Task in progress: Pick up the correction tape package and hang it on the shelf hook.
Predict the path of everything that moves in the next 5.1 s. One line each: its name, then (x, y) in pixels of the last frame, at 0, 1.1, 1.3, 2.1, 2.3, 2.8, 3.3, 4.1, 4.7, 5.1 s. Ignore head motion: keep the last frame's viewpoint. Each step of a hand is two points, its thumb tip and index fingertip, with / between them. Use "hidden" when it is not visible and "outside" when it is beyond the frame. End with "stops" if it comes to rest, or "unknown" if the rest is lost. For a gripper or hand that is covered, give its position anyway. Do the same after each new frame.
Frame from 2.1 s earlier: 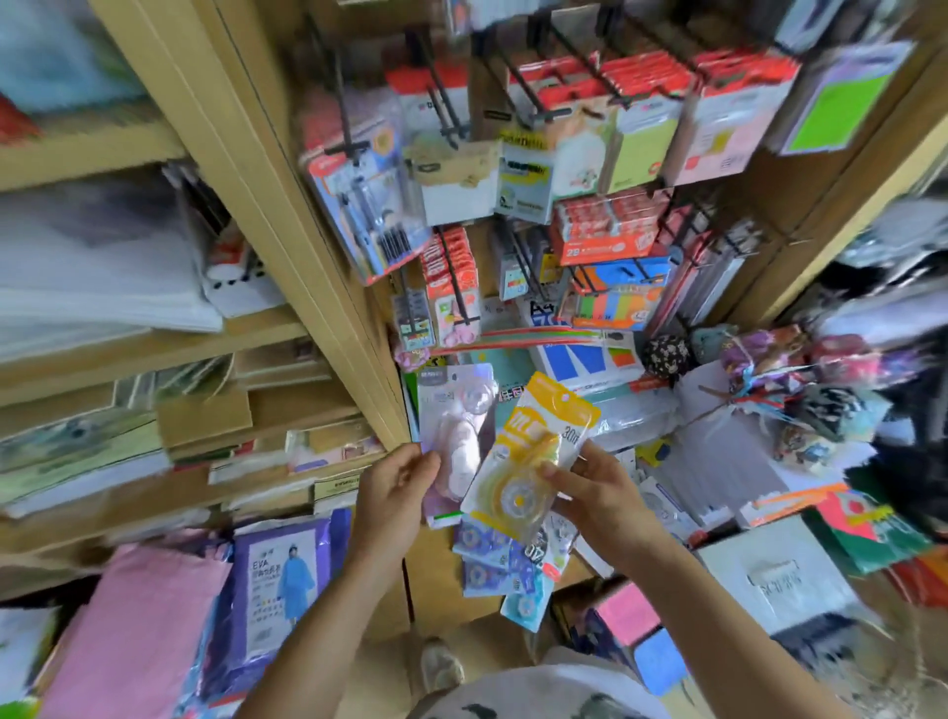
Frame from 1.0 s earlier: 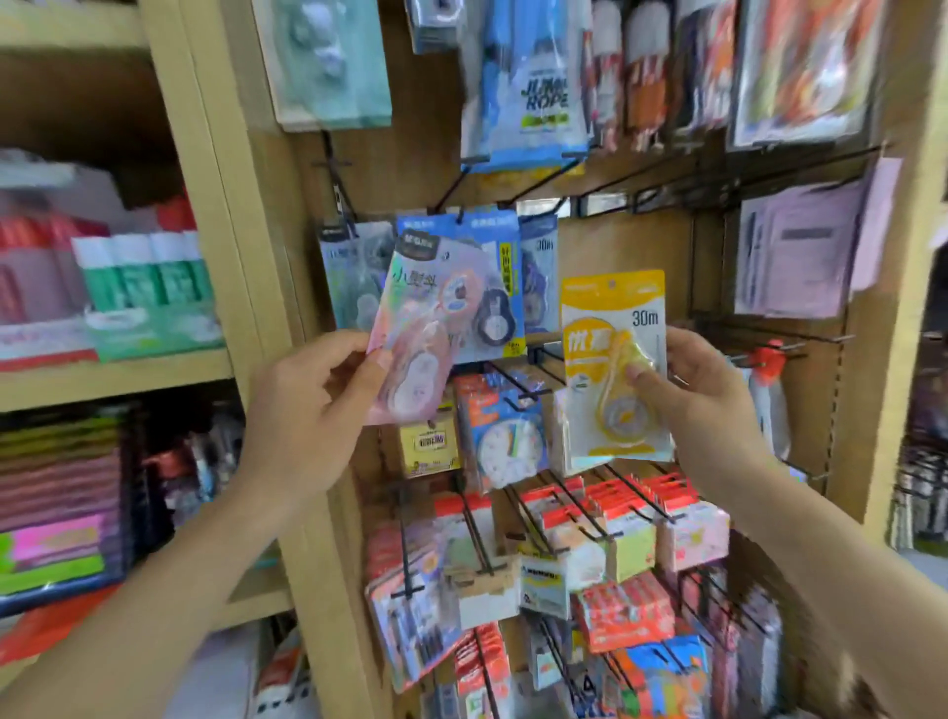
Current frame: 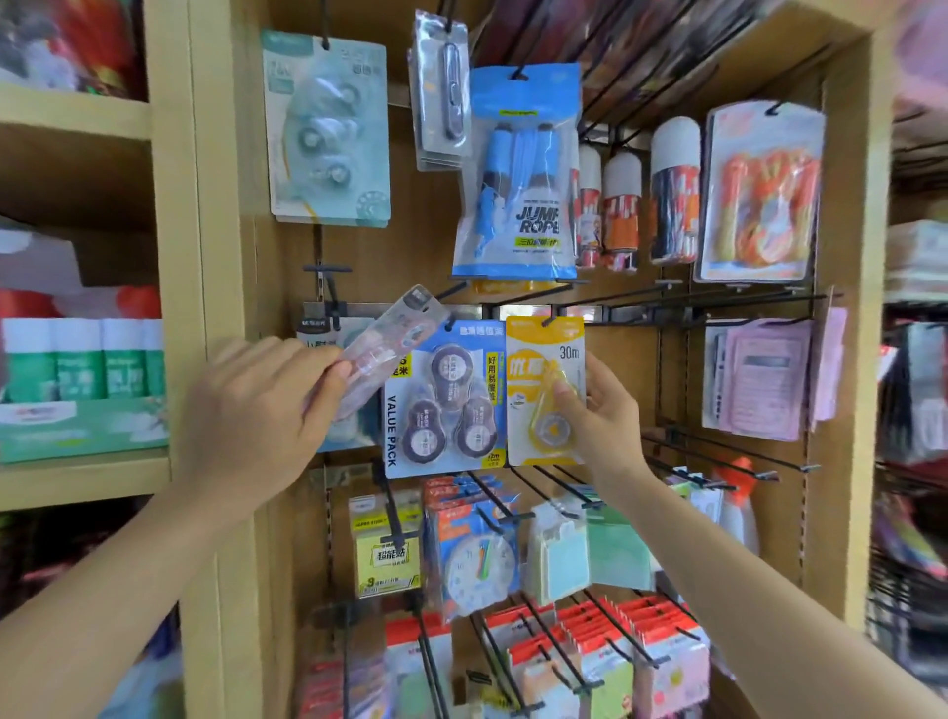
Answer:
yellow correction tape package: (545, 390) (526, 390) (524, 376) (524, 376) (524, 376) (524, 376) (524, 376) (524, 376) hidden hidden
pink correction tape package: (382, 350) (382, 349) (385, 351) (376, 385) (362, 380) (314, 392) (324, 392) (326, 420) hidden hidden
left hand: (339, 357)/(325, 359) (334, 358)/(328, 354) (331, 356)/(326, 352) (250, 384)/(204, 291) (251, 388)/(206, 298) (250, 389)/(208, 301) (251, 391)/(207, 302) (357, 694)/(353, 673) outside unknown
right hand: (559, 381)/(561, 358) (525, 361)/(519, 368) (436, 391)/(435, 376) (406, 342)/(402, 353) (393, 339)/(387, 352) (366, 378)/(363, 351) (332, 420)/(331, 359) (483, 599)/(470, 569) outside outside

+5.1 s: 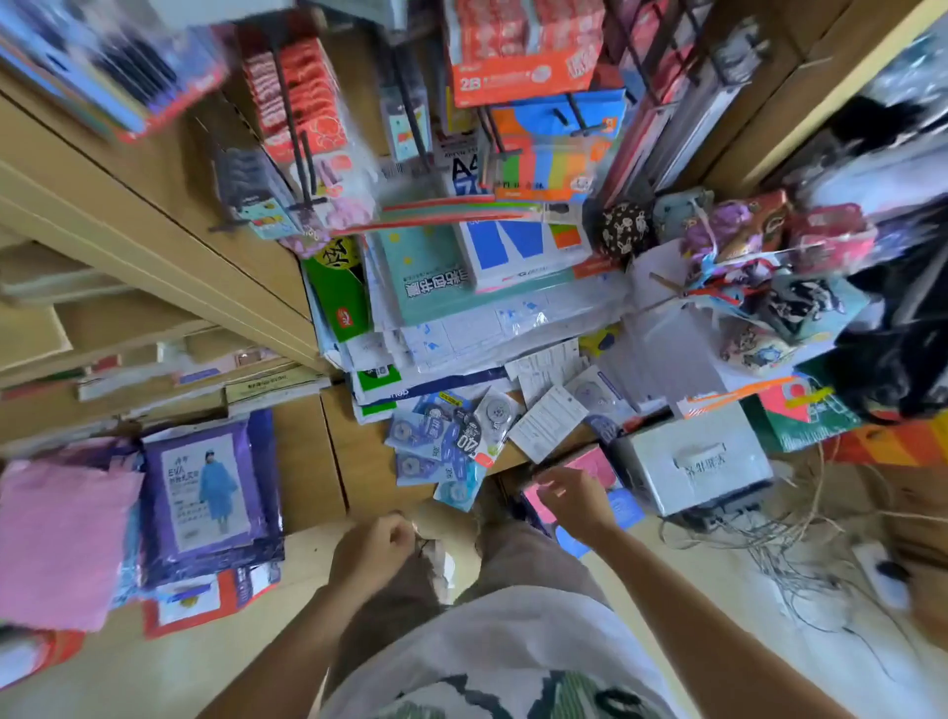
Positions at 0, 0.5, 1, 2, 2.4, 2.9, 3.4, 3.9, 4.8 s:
white and black 40 correction tape package: (548, 424) (548, 424) (543, 426) (506, 436) (492, 445) (435, 479) (433, 479) (445, 445) (745, 187)
white and black 40 correction tape package: (490, 426) (490, 426) (490, 426) (490, 426) (490, 426) (476, 428) (487, 414) (547, 424) outside
left hand: (409, 536)/(407, 541) (472, 477)/(466, 454) (476, 453)/(470, 410) (496, 441)/(499, 450) (492, 442)/(493, 440) (434, 477)/(433, 477) (433, 479)/(432, 478) (441, 457)/(440, 461) (773, 225)/(729, 269)
right hand: (544, 496)/(540, 495) (567, 442)/(570, 437) (560, 427)/(577, 426) (519, 427)/(516, 422) (510, 456)/(505, 442) (503, 427)/(475, 400) (511, 418)/(508, 401) (563, 453)/(567, 443) outside

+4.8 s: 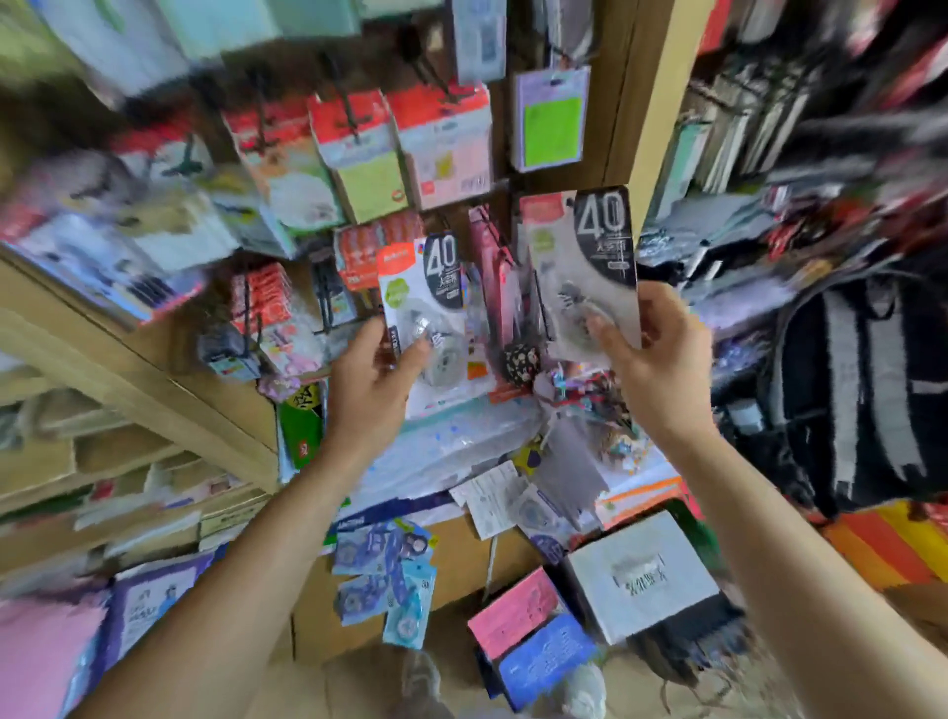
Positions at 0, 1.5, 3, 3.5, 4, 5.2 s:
white and black 40 correction tape package: (425, 322) outside outside outside outside outside
left hand: (426, 338)/(409, 362) outside outside outside outside outside
right hand: (592, 316)/(613, 317) outside outside outside outside outside

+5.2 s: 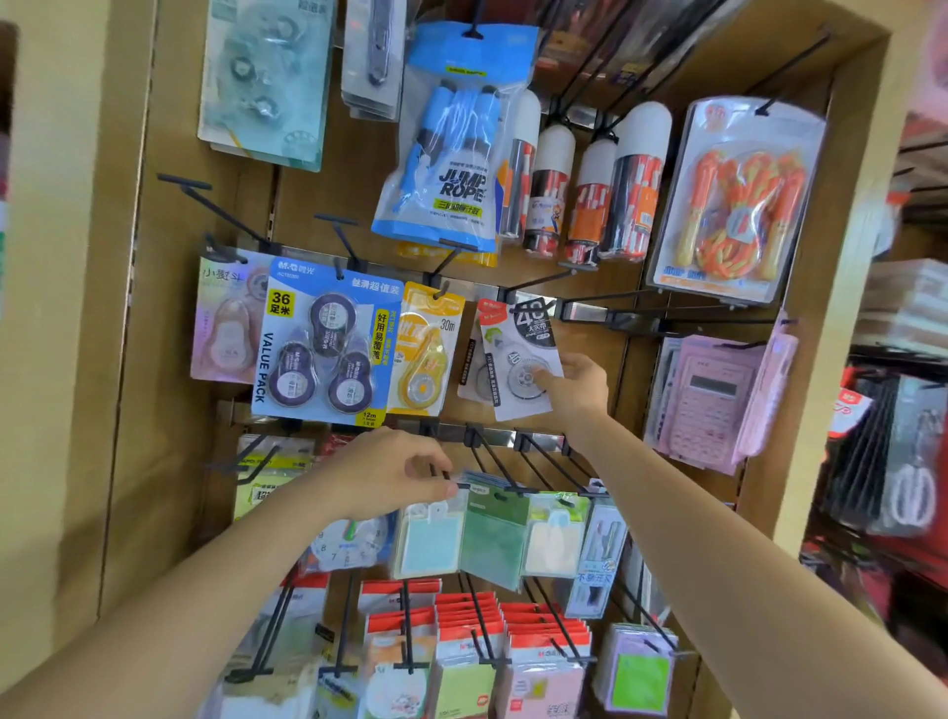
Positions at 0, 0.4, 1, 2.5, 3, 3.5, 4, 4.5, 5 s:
white and black 40 correction tape package: (520, 359) (501, 364) stops
left hand: (458, 488)/(450, 473) (463, 486)/(453, 472) outside/(448, 708) outside outside outside outside outside outside
right hand: (536, 368)/(553, 356) (542, 438)/(544, 396) outside outside outside outside outside outside outside

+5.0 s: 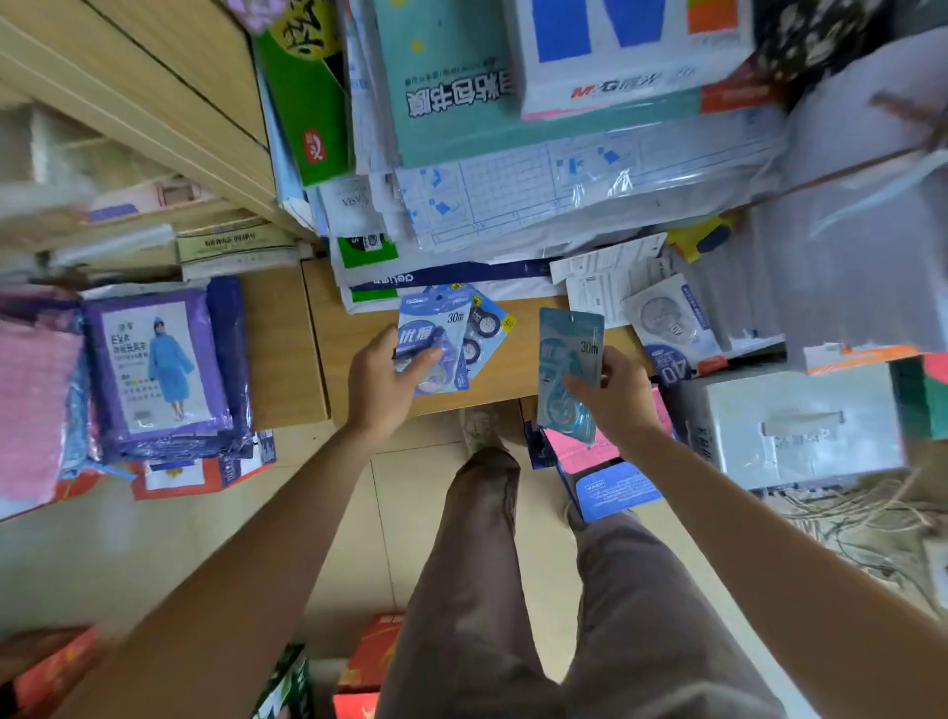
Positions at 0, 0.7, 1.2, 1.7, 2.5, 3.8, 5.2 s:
teal correction tape package: (569, 374) outside hidden hidden hidden hidden hidden
purple correction tape package: (432, 338) outside hidden hidden hidden hidden hidden
left hand: (436, 350)/(419, 347) (903, 195)/(705, 408) unknown
right hand: (567, 375)/(578, 368) outside unknown

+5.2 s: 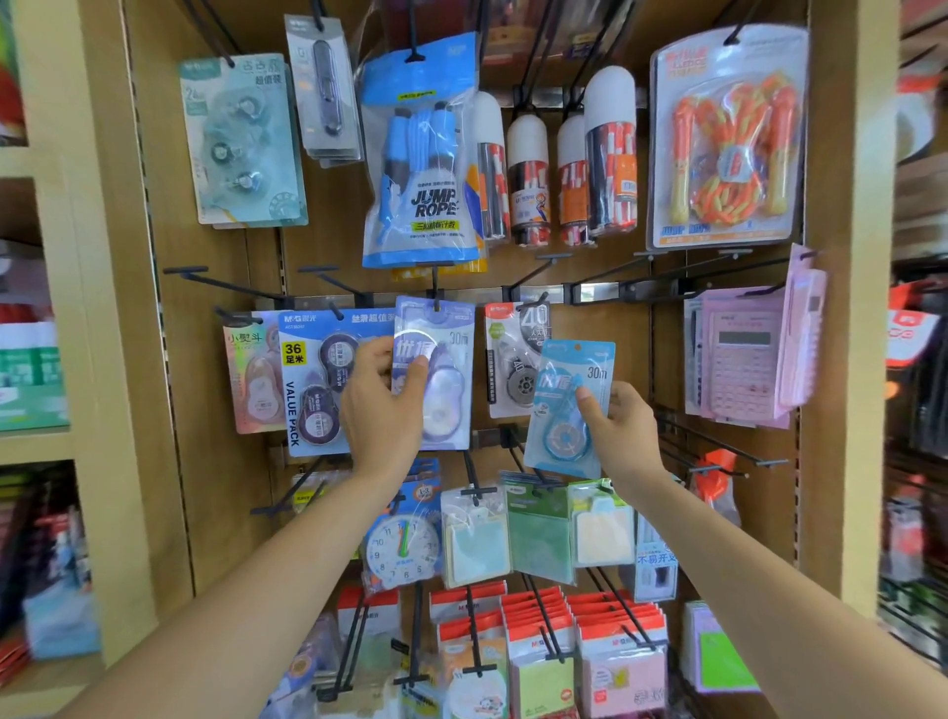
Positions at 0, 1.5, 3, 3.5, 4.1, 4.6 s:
teal correction tape package: (570, 408) (510, 368) (444, 378) (444, 378) hidden hidden
left hand: (420, 356)/(404, 350) (400, 506)/(401, 479) (392, 513)/(398, 483) outside outside outside
right hand: (583, 387)/(590, 389) (518, 388)/(520, 350) (498, 453)/(494, 445) outside outside outside

